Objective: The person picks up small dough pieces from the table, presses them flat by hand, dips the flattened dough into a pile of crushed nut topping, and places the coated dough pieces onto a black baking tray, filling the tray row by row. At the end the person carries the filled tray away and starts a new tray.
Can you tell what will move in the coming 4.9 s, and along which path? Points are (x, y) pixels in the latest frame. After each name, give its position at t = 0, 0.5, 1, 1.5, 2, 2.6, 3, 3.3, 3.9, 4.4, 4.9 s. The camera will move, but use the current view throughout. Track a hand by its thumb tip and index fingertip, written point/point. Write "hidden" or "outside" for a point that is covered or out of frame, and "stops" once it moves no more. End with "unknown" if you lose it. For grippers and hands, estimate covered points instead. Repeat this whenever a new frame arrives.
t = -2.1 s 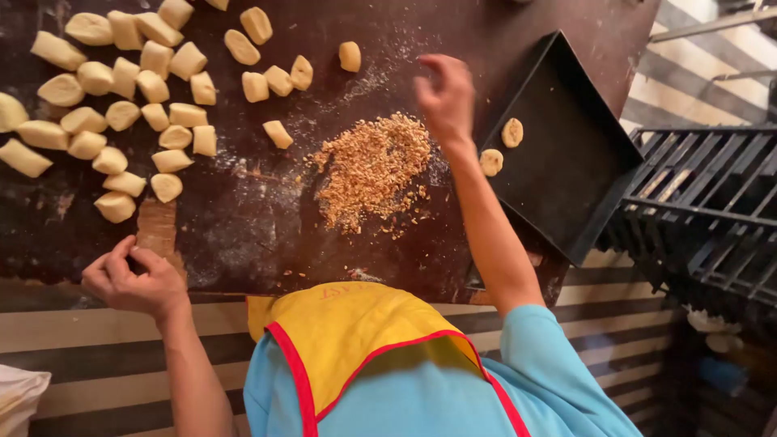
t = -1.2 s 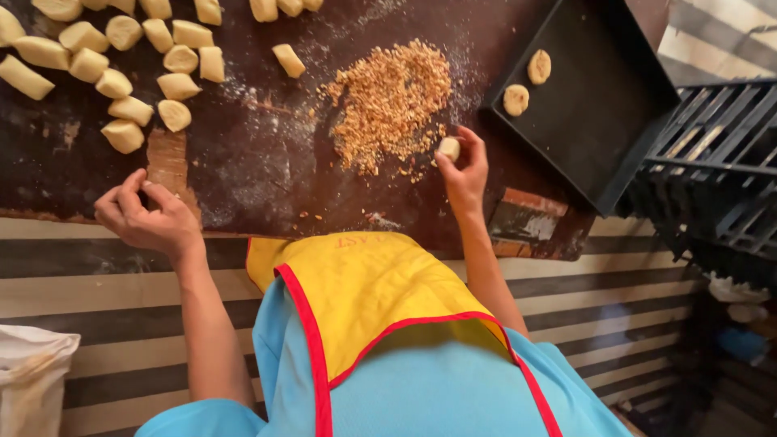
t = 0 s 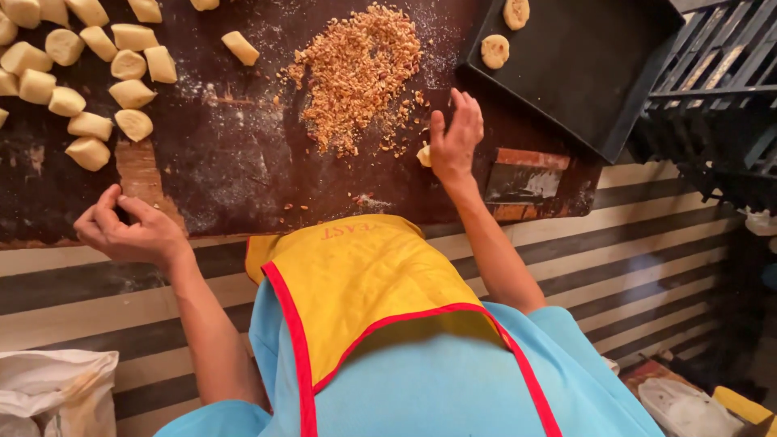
small pale dough piece: (426, 155) (419, 151) (428, 141) outside outside outside stops
flat nut-coated dough round: (516, 12) (516, 12) (516, 12) (516, 12) (516, 12) outside outside stops
small pale dough piece: outside outside outside outside outside outside outside outside (390, 67) (452, 128) (444, 126)
left hand: (123, 203)/(117, 192) (121, 208)/(111, 194) (125, 194)/(118, 179) (123, 217)/(120, 208) (102, 229)/(98, 214) (151, 255)/(149, 245) (146, 210)/(144, 201) (136, 198)/(132, 188) (132, 181)/(125, 169) (149, 164)/(144, 150) (155, 172)/(146, 157)
right hand: (433, 113)/(451, 94) (423, 102)/(450, 77) (425, 149)/(431, 137) outside outside outside outside outside (384, 74)/(391, 53) (442, 129)/(456, 118) (444, 81)/(469, 53)

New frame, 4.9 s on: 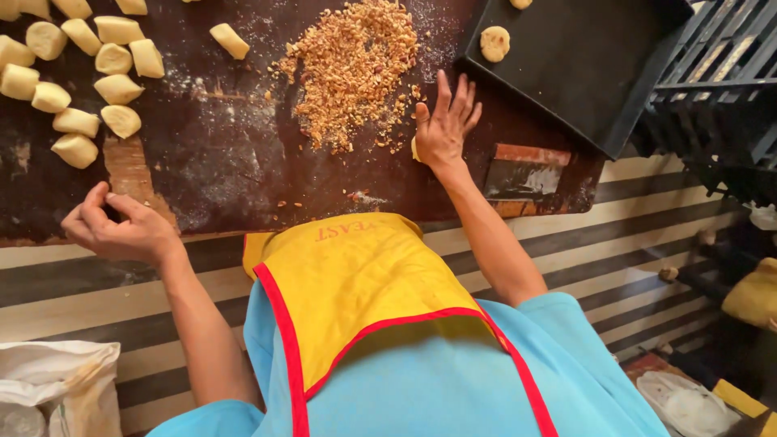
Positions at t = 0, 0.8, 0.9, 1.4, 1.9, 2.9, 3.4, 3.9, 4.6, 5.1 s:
small pale dough piece: (419, 148) (428, 134) (454, 117) outside (502, 22) (533, 22) stops
small pale dough piece: (229, 41) (229, 41) (229, 41) (229, 41) (229, 41) (411, 88) (406, 80) (431, 119) (424, 121) (433, 115)
left hand: (114, 204)/(105, 189) (113, 202)/(106, 188) (118, 205)/(110, 191) (131, 238)/(123, 225) (122, 195)/(119, 186) (113, 174)/(109, 167) (121, 176)/(117, 164) (117, 175)/(116, 168) (119, 180)/(110, 166) (124, 171)/(116, 159)
right hand: (418, 101)/(444, 72) (430, 135)/(437, 127) (454, 114)/(459, 104) (471, 0)/outside (503, 18)/outside (410, 98)/(417, 71) (403, 91)/(410, 66) (429, 117)/(439, 95) (433, 74)/(449, 52) (439, 116)/(448, 109)

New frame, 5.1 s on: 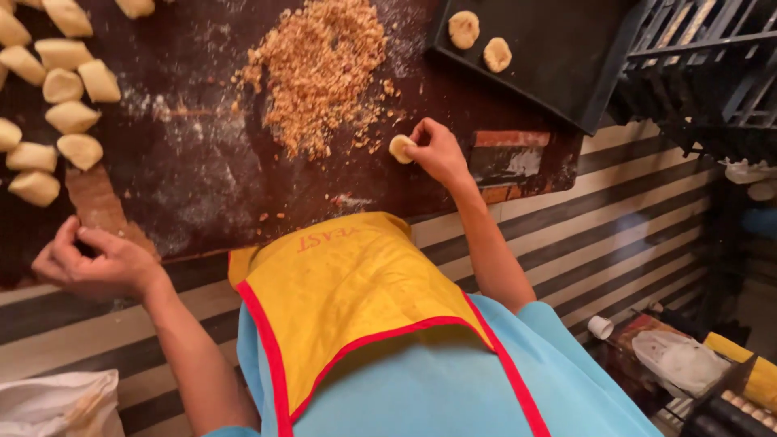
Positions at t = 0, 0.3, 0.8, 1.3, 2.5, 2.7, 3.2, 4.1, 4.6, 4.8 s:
small pale dough piece: (402, 148) (477, 49) (497, 10) stops
small pale dough piece: outside outside outside outside (384, 100) (407, 126) (390, 107) (477, 106) outside outside
left hand: (84, 235)/(75, 224) (86, 238)/(83, 231) (95, 256)/(90, 246) (88, 237)/(77, 229) (104, 211)/(98, 199) (102, 210)/(95, 199) (92, 216)/(86, 207) (124, 199)/(85, 184) (155, 207)/(110, 202) (160, 213)/(118, 208)
right hand: (408, 148)/(416, 140) (486, 45)/(484, 31) (491, 19)/outside (213, 1)/outside (376, 101)/(393, 82) (398, 124)/(416, 111) (382, 55)/(401, 17) (448, 99)/(446, 78) outside outside

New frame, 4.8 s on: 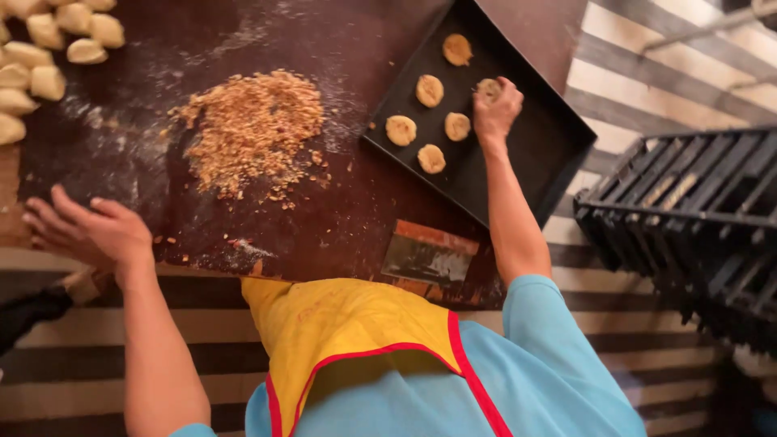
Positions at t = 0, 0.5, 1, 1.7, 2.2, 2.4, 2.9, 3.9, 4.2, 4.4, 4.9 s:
small pale dough piece: (488, 91) (524, 85) stops
small pale dough piece: hidden outside outside (317, 132) (324, 195) (320, 200) (325, 187) (511, 168) (510, 169) (486, 170) (486, 170)
left hand: (92, 207)/(55, 190) (111, 203)/(71, 190) (109, 187)/(69, 170) (123, 199)/(88, 183) (121, 201)/(84, 179) (117, 205)/(81, 184) (111, 207)/(72, 188) (135, 162)/(105, 148) unknown
right hand: (480, 88)/(502, 76) (298, 61)/(293, 48) outside (309, 140)/(319, 120) (308, 185)/(319, 164) (306, 165)/(315, 131) (330, 162)/(336, 148) (515, 173)/(528, 157) (502, 176)/(518, 154) (483, 147)/(487, 132) (202, 56)/(185, 3)

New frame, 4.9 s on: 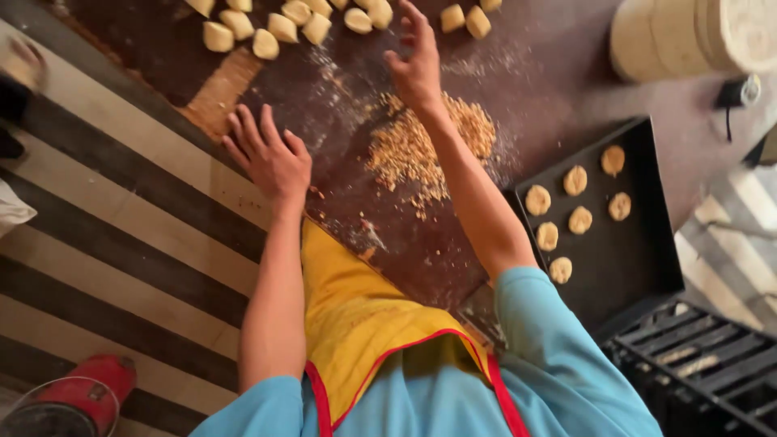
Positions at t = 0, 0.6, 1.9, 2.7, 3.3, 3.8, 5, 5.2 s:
small pale dough piece: hidden (430, 127) (477, 217) (490, 222) (597, 239) (621, 225) (625, 209) (625, 209)
small pale dough piece: hidden hidden hidden hidden hidden hidden (493, 53) (501, 101)
left hand: (285, 134)/(263, 107) (283, 140)/(261, 114) (329, 140)/(321, 111) (320, 137)/(318, 109) (311, 139)/(310, 117) (304, 141)/(302, 121) (327, 137)/(327, 119) (324, 137)/(323, 117)
right hand: (392, 55)/(408, 7) (427, 132)/(436, 114) (483, 178)/(515, 171) (466, 220)/(478, 218) (556, 235)/(558, 226) (589, 229)/(611, 224) (489, 56)/(502, 50) (501, 101)/(512, 87)

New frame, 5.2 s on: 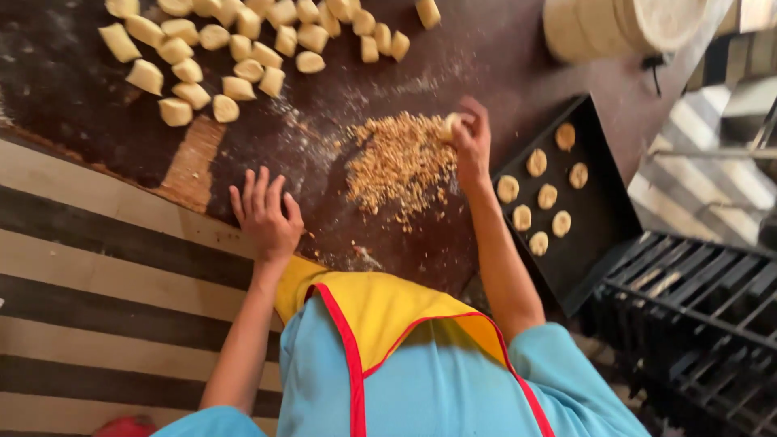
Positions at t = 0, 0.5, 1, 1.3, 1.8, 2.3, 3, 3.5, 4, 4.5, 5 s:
small pale dough piece: (453, 125) (417, 185) (453, 230) (453, 220) (446, 220) (550, 235) (629, 191) (612, 230) stops
small pale dough piece: (399, 45) (399, 45) (399, 45) (399, 45) (399, 45) (399, 45) (399, 45) (399, 45) (448, 118) (423, 230) (465, 255)
left hand: (286, 196)/(280, 178) (288, 212)/(279, 197) (297, 211)/(289, 195) (295, 209)/(287, 193) (296, 202)/(289, 185) (302, 206)/(299, 189) (293, 210)/(291, 192) (294, 225)/(287, 210) (294, 219)/(290, 202) (294, 221)/(287, 207) (302, 217)/(295, 202)
right hand: (452, 125)/(461, 107) (410, 194)/(425, 175) (445, 222)/(459, 208) (437, 188)/(460, 164) (460, 204)/(467, 194) (538, 232)/(543, 218) (600, 181)/(624, 181) (451, 127)/(452, 112) (435, 117)/(454, 102) (414, 226)/(425, 212) (447, 246)/(461, 233)

